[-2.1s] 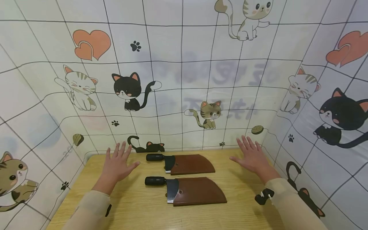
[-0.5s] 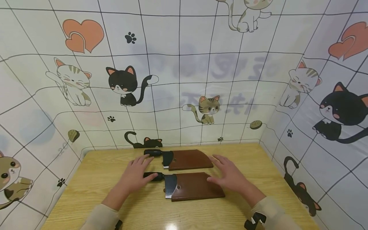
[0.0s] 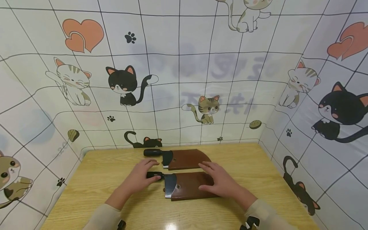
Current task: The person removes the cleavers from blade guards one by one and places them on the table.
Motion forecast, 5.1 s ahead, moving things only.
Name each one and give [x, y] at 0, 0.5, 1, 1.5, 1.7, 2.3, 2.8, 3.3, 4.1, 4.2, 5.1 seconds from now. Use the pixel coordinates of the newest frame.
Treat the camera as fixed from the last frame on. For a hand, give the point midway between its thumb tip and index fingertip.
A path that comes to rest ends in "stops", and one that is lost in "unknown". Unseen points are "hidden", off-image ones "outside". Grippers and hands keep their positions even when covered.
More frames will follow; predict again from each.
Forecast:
brown leather blade guard: [195, 185] [195, 185] [189, 186] [187, 188] [187, 188] [189, 185] stops
left hand: [162, 171] [164, 175] [165, 177] [165, 178] [165, 178] [165, 176] stops
right hand: [201, 175] [193, 183] [186, 186] [183, 188] [182, 188] [184, 185] [185, 184] [185, 184] [186, 182] [186, 182] [189, 185]

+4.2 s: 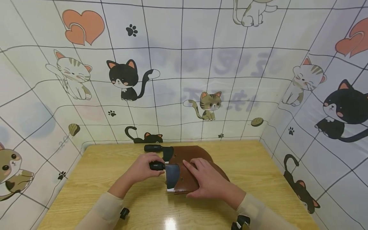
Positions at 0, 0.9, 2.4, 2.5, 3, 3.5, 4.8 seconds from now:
brown leather blade guard: [191, 181] [191, 183] [192, 183] [192, 183] [192, 183] [197, 182] [200, 181]
left hand: [166, 169] [168, 171] [165, 171] [165, 171] [165, 171] [160, 167] [156, 168]
right hand: [187, 179] [189, 181] [189, 181] [189, 181] [189, 181] [193, 177] [197, 179]

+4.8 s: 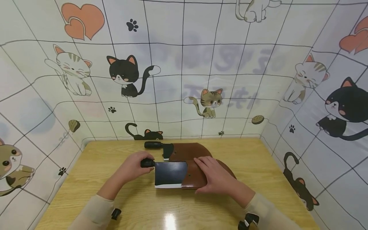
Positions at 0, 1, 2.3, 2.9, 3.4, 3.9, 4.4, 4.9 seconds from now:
black-handled cleaver: [166, 174] [159, 175] [149, 175] [146, 176] [146, 178] stops
brown leather blade guard: [200, 178] [202, 179] [212, 178] [218, 178] stops
left hand: [156, 165] [148, 167] [137, 167] [134, 169] [133, 170] stops
right hand: [197, 176] [199, 177] [211, 176] [216, 176] stops

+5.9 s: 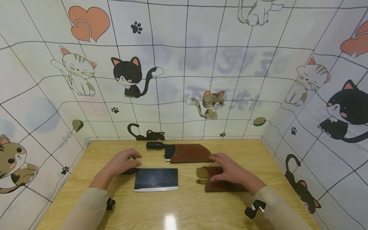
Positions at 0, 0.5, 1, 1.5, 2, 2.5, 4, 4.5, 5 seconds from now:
brown leather blade guard: [191, 153] [191, 153] [191, 153] [184, 153] [181, 154] [181, 154] [182, 152] stops
left hand: [143, 161] [156, 151] [163, 146] [164, 145] [166, 146] [166, 146] [166, 144] stops
right hand: [212, 168] [200, 158] [191, 154] [184, 154] [179, 154] stops

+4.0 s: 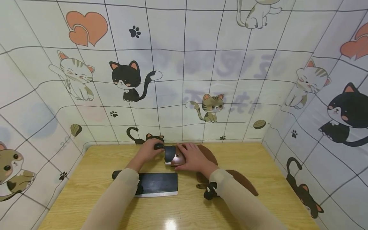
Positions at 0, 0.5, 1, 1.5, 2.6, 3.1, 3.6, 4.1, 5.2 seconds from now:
brown leather blade guard: [182, 157] [183, 156] [183, 157] [183, 156] [183, 157] [183, 157] [183, 157] [187, 156] [190, 158]
left hand: [166, 147] [167, 147] [167, 146] [167, 146] [166, 146] [166, 147] [166, 147] [163, 145] [158, 146]
right hand: [178, 156] [179, 155] [180, 155] [180, 155] [180, 156] [180, 156] [180, 156] [184, 155] [188, 156]

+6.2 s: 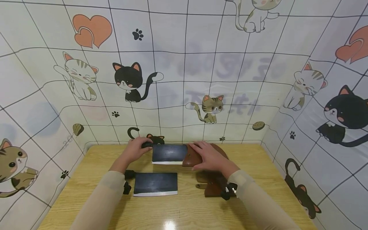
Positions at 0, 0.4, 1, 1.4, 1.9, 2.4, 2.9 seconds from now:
black-handled cleaver: [163, 153] [161, 153] [156, 153] [152, 153] [148, 155] [148, 158] [149, 158]
brown leather blade guard: [194, 157] [197, 157] [203, 156] [207, 155] [210, 156] stops
left hand: [154, 146] [152, 146] [146, 146] [141, 147] [138, 148] [139, 150] [140, 152]
right hand: [192, 157] [196, 156] [202, 155] [206, 155] [211, 156] stops

